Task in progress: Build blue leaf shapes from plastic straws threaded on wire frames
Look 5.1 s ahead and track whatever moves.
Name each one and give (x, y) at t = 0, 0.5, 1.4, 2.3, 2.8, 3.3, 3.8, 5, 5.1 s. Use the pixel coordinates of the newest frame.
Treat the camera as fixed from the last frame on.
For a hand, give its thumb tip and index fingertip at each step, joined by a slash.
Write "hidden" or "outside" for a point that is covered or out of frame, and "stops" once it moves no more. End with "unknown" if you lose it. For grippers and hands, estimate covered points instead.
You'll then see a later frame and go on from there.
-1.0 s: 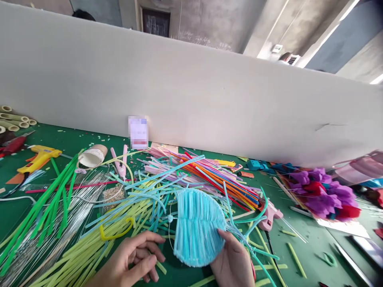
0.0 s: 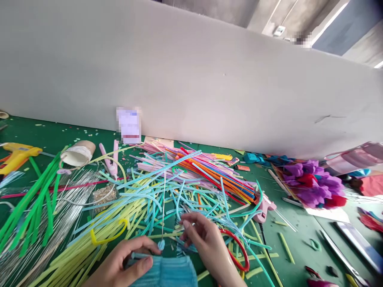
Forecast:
blue leaf on wire frame: (163, 273) outside outside outside outside outside outside outside outside
short light blue straw piece: hidden hidden outside (166, 272) (168, 271) (170, 270) (176, 275) (177, 279) (178, 279)
left hand: (150, 254)/(155, 248) (146, 241)/(147, 246) unknown
right hand: (184, 219)/(180, 219) (186, 195)/(185, 199) outside (188, 271)/(183, 274) unknown

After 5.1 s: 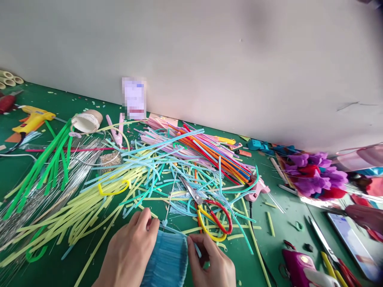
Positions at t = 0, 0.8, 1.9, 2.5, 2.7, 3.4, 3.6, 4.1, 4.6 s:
blue leaf on wire frame: (166, 258) (163, 263) (150, 265) (148, 266) (146, 265) (153, 272) (154, 273) (148, 273) (148, 276)
short light blue straw piece: (169, 230) (172, 232) (155, 229) (156, 228) (157, 226) (164, 234) (166, 236) (161, 235) hidden
left hand: (141, 229)/(154, 230) (146, 224)/(156, 228) (143, 229)/(150, 231) (147, 230)/(150, 233) (145, 227)/(152, 230) (156, 232)/(162, 236) (157, 233)/(161, 239) (155, 233)/(161, 229) (148, 239)/(157, 243)
right hand: (192, 236)/(189, 244) (188, 235)/(183, 231) (169, 243)/(157, 241) (171, 239)/(160, 233) (170, 237)/(161, 226) (168, 237)/(162, 234) (169, 237)/(167, 236) (166, 242)/(159, 238) (161, 241)/(154, 243)

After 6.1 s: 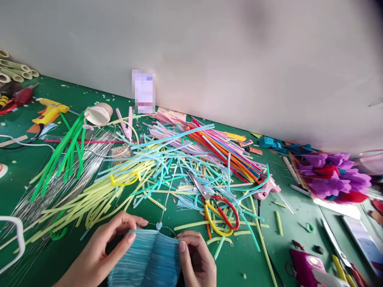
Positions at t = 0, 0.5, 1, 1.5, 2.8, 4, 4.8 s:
blue leaf on wire frame: (147, 259) (147, 262) (170, 185) (177, 152) (176, 140) (183, 137) (181, 136)
left hand: (135, 231)/(137, 231) (158, 232)/(159, 229) (182, 157)/(178, 153) (181, 125)/(174, 128) (179, 125)/(174, 128) (180, 124)/(174, 121) (183, 125)/(176, 121)
right hand: (186, 242)/(180, 245) (174, 240)/(171, 241) (198, 165)/(192, 170) (197, 129)/(194, 136) (199, 133)/(195, 125) (206, 130)/(203, 119) (188, 132)/(199, 108)

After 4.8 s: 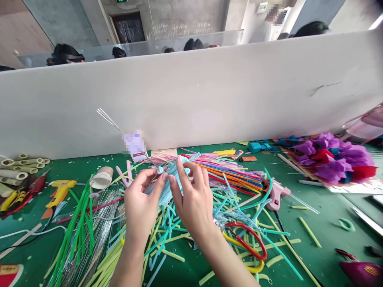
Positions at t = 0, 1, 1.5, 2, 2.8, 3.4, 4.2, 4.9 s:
blue leaf on wire frame: (168, 183) (178, 194) (176, 199) (177, 199) (174, 208) (172, 207) stops
left hand: (167, 174)/(162, 170) (172, 178)/(167, 177) (173, 178)/(170, 180) (170, 178)/(163, 174) (172, 183)/(161, 169) (174, 184)/(171, 181) (178, 187)/(176, 186) (178, 186)/(177, 186)
right hand: (173, 178)/(175, 157) (187, 170)/(193, 169) (187, 170)/(189, 171) (191, 168)/(187, 166) (179, 176)/(179, 178) (176, 175)/(177, 181) (178, 176)/(179, 183) (174, 188)/(171, 185)

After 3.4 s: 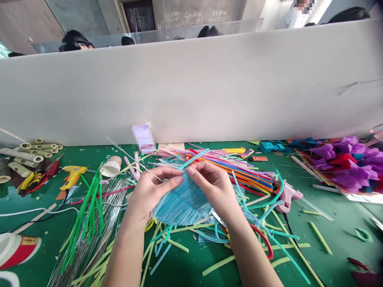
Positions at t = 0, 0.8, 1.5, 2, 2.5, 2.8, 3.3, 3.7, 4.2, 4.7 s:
left hand: (185, 178)/(182, 174) (188, 181)/(186, 179) (188, 180)/(187, 180) (186, 177)/(189, 175) (183, 182)/(183, 184) (183, 180)/(182, 184) (182, 176)/(180, 178) (185, 173)/(182, 175) stops
right hand: (189, 169)/(188, 174) (190, 169)/(190, 177) (186, 182)/(181, 178) (187, 175)/(185, 175) (190, 178)/(190, 178) (190, 179)/(190, 176) (195, 171)/(194, 173) (191, 173)/(192, 169) (196, 169)/(192, 171) (195, 167)/(193, 176)

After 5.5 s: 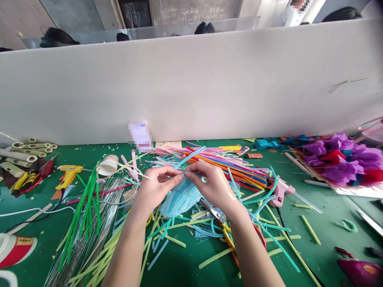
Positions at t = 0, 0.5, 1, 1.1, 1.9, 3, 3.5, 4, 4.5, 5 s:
blue leaf on wire frame: (181, 196) (177, 194) (170, 191) (170, 191) (178, 203) (180, 204) (184, 187) (181, 196) stops
left hand: (185, 177)/(183, 176) (181, 172)/(179, 173) (174, 168)/(173, 169) (175, 170)/(173, 170) (182, 181)/(180, 182) (186, 182)/(184, 184) (181, 175)/(181, 171) (178, 170)/(179, 172) (178, 168)/(179, 170) (168, 163)/(167, 163)
right hand: (187, 173)/(184, 174) (185, 169)/(183, 171) (181, 169)/(177, 171) (182, 170)/(179, 171) (183, 184)/(185, 182) (186, 183)/(186, 182) (194, 167)/(194, 170) (192, 169)/(192, 173) (190, 176)/(190, 180) (187, 175)/(189, 171)

